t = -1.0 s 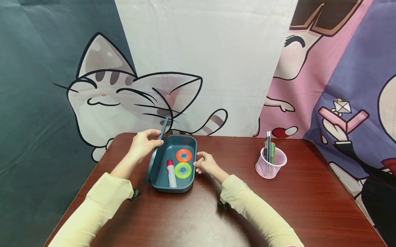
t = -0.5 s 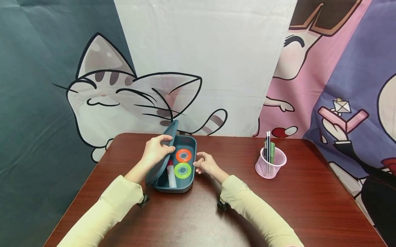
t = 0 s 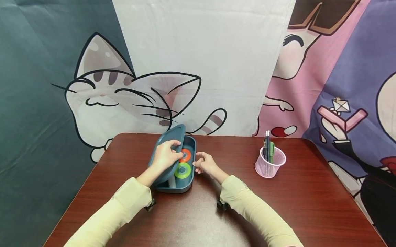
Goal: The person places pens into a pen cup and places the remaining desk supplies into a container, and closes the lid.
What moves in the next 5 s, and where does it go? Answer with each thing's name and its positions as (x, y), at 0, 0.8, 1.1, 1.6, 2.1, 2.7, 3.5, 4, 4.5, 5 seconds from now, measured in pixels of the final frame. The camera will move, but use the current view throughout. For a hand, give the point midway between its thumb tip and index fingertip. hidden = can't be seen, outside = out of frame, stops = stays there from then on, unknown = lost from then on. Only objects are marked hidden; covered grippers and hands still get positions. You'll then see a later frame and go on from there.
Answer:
teal container lid: (166, 155) (168, 159) (167, 158) (168, 158) (170, 159) (172, 161) stops
left hand: (181, 149) (187, 157) (187, 158) (188, 160) (182, 155) (158, 153) (159, 153) (159, 153) (148, 143) (139, 140)
right hand: (194, 160) (195, 154) (193, 146) (191, 143) (191, 142) (193, 144) (195, 147) (195, 147) (210, 139) (243, 131)

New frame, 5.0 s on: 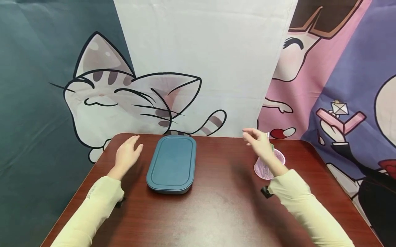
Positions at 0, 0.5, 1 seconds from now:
left hand: (139, 141) (136, 149) unknown
right hand: (243, 133) (282, 140) unknown

